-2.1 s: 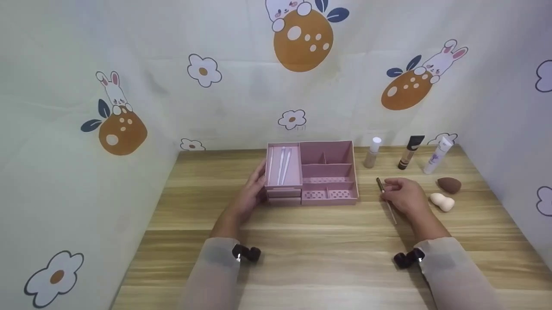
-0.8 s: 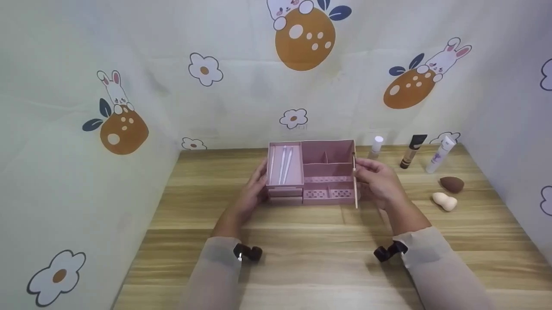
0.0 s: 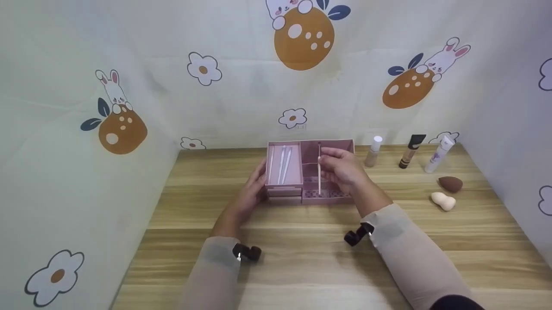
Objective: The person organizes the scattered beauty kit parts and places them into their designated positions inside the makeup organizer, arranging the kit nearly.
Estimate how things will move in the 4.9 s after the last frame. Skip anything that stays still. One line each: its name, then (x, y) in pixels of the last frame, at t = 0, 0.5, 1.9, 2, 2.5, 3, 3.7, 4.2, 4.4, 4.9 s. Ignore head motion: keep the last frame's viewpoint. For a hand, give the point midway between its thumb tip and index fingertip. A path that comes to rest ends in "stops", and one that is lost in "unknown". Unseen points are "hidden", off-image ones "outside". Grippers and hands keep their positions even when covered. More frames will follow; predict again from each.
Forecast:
thin makeup brush with dark tip: (319, 170) (304, 160) (296, 163) stops
right hand: (317, 156) (301, 151) (295, 154) (295, 154) (300, 154) (315, 154) (354, 160) (386, 170) (399, 174) (438, 186)

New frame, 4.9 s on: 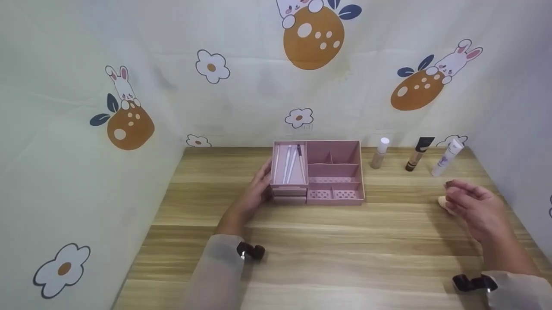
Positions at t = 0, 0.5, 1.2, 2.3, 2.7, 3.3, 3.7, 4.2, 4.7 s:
cream gourd-shaped makeup sponge: (444, 203) (444, 203) (449, 205) (439, 194) (421, 189) (380, 182) (357, 179) (332, 177) (326, 180)
right hand: (446, 190) (460, 195) (455, 203) (442, 196) (422, 190) (381, 183) (359, 179) (335, 178) (329, 180)

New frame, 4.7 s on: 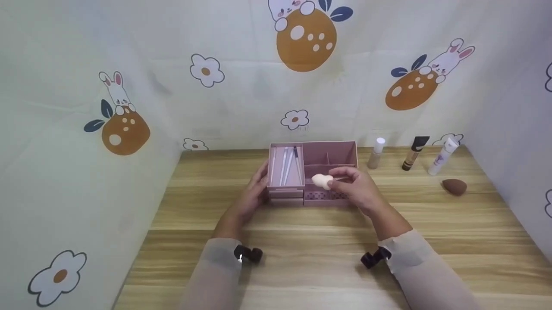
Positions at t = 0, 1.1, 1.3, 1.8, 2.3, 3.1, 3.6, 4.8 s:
cream gourd-shaped makeup sponge: (323, 181) (318, 194) stops
right hand: (326, 182) (319, 196) (319, 196) (322, 192) (333, 188) (387, 183) (411, 181) (459, 182)

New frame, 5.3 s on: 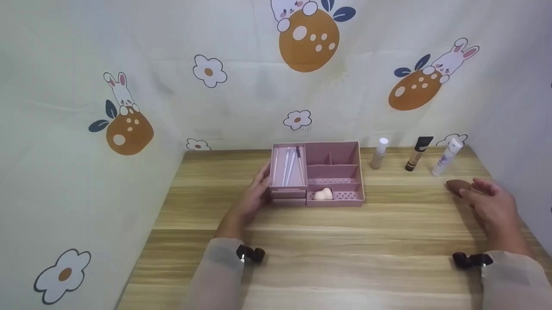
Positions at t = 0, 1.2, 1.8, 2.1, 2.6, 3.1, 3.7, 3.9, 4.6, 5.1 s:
brown teardrop makeup sponge: (458, 187) (429, 174) (391, 178) (375, 181) (358, 183) (351, 185) (346, 190) stops
right hand: (462, 186) (429, 177) (392, 182) (377, 184) (360, 186) (352, 190) (347, 193) stops

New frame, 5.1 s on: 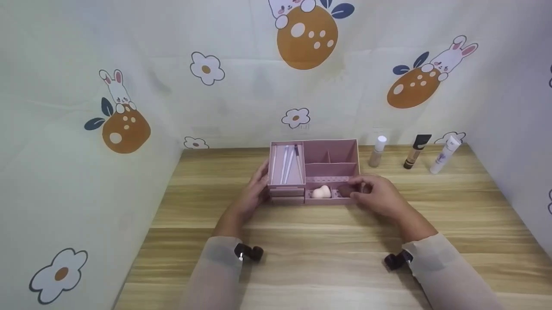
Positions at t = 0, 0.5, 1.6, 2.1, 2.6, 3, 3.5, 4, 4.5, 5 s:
white cosmetic tube: (445, 155) (445, 155) (445, 155) (445, 155) (445, 155) (447, 155) (443, 157) (418, 151) (381, 141) (352, 139)
right hand: (347, 191) (367, 182) (447, 143) (453, 138) (449, 142) (450, 144) (446, 144) (420, 136) (383, 126) (352, 125)

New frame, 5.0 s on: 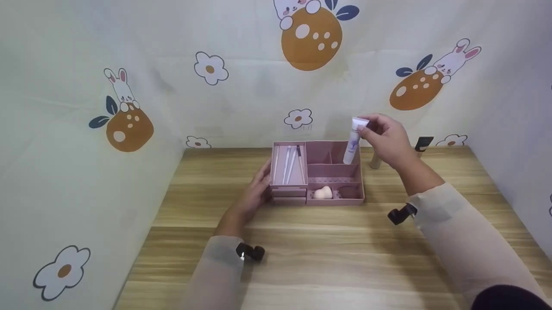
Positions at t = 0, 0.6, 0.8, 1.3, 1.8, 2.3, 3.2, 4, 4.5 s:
white cosmetic tube: (354, 140) (334, 138) (323, 141) (311, 149) stops
right hand: (354, 126) (333, 125) (322, 130) (309, 139) (308, 142) (315, 141) (355, 150) (401, 150) (423, 149)

